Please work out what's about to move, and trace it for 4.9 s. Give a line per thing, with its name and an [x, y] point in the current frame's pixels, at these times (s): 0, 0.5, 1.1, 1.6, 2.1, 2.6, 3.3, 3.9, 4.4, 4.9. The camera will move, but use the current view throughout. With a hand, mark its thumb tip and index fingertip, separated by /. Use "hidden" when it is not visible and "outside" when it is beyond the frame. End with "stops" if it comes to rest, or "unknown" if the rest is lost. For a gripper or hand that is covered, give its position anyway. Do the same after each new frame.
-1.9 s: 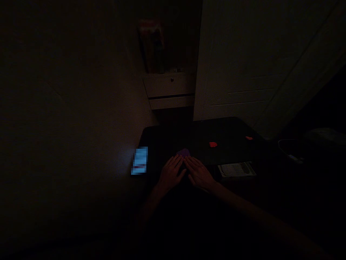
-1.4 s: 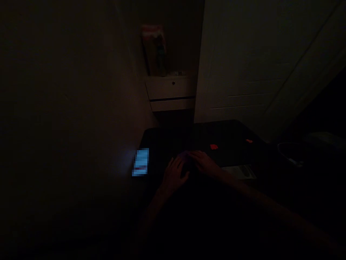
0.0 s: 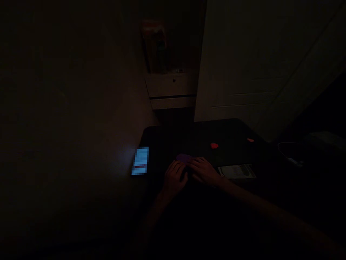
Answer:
left hand: [185, 173]/[188, 165] [184, 174]/[188, 165] [179, 170]/[183, 161] [177, 175]/[183, 163] [175, 173]/[179, 160] [175, 174]/[181, 159] [178, 174]/[182, 158] [178, 174]/[180, 158] [179, 172]/[180, 158] [183, 170]/[181, 158]
right hand: [193, 173]/[184, 165] [195, 176]/[185, 165] [190, 178]/[182, 164] [189, 173]/[181, 163] [188, 177]/[180, 164] [189, 175]/[181, 163] [184, 161]/[181, 158] [185, 160]/[179, 155] [183, 161]/[178, 157] [186, 160]/[179, 154]

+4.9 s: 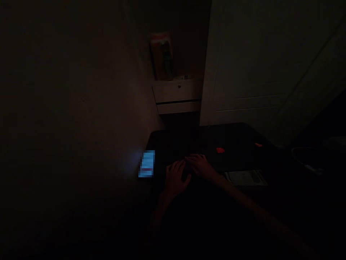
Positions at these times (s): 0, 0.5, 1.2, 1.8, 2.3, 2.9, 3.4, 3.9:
left hand: [188, 175]/[187, 162] [186, 168]/[184, 161] [189, 158]/[187, 158] [188, 158]/[188, 159] [190, 158]/[189, 159] [191, 159]/[191, 160] stops
right hand: [192, 164]/[185, 158] [192, 165]/[192, 158] [195, 157]/[194, 157] [194, 159]/[193, 158] [196, 159]/[196, 161] [194, 160]/[193, 161] stops

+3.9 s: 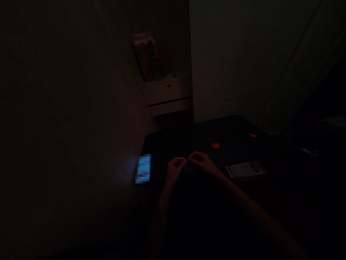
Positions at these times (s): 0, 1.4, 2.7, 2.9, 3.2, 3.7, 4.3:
left hand: [187, 160]/[186, 160] [185, 160]/[185, 159] [196, 168]/[191, 156] [197, 168]/[191, 157] [197, 167]/[192, 155] [188, 164]/[185, 157] [191, 166]/[186, 156]
right hand: [189, 159]/[188, 159] [191, 157]/[189, 153] [201, 153]/[197, 152] [200, 154]/[197, 152] [197, 156]/[193, 154] [192, 158]/[188, 155] [192, 161]/[187, 158]

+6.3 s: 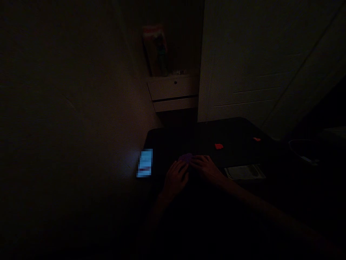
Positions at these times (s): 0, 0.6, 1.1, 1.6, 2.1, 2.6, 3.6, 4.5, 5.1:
right hand: [197, 168]/[188, 163] [197, 173]/[188, 165] [196, 174]/[187, 164] [194, 175]/[183, 165] [192, 176]/[184, 166] [198, 173]/[188, 163] [197, 171]/[187, 164] [192, 175]/[186, 164] [190, 175]/[184, 161]

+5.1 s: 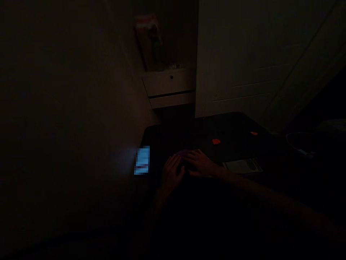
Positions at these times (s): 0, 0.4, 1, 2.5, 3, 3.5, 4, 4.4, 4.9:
left hand: [182, 167]/[184, 157] [188, 168]/[187, 155] [189, 163]/[188, 152] [194, 166]/[190, 153] stops
right hand: [188, 172]/[181, 158] [192, 166]/[185, 155] [192, 167]/[185, 156] [196, 160]/[191, 156] [194, 160]/[190, 157] [194, 158]/[191, 152] [193, 158]/[187, 153] stops

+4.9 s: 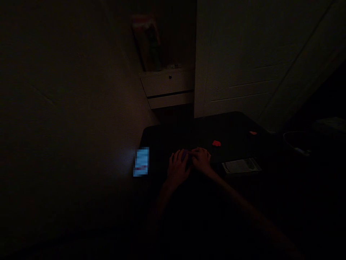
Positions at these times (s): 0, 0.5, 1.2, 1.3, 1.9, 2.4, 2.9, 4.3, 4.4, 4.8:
right hand: [194, 157]/[187, 153] [197, 159]/[192, 156] [197, 159]/[191, 157] [198, 158]/[193, 156] [195, 162]/[190, 158] [196, 163]/[192, 158] [190, 168]/[191, 159] [197, 164]/[190, 157] stops

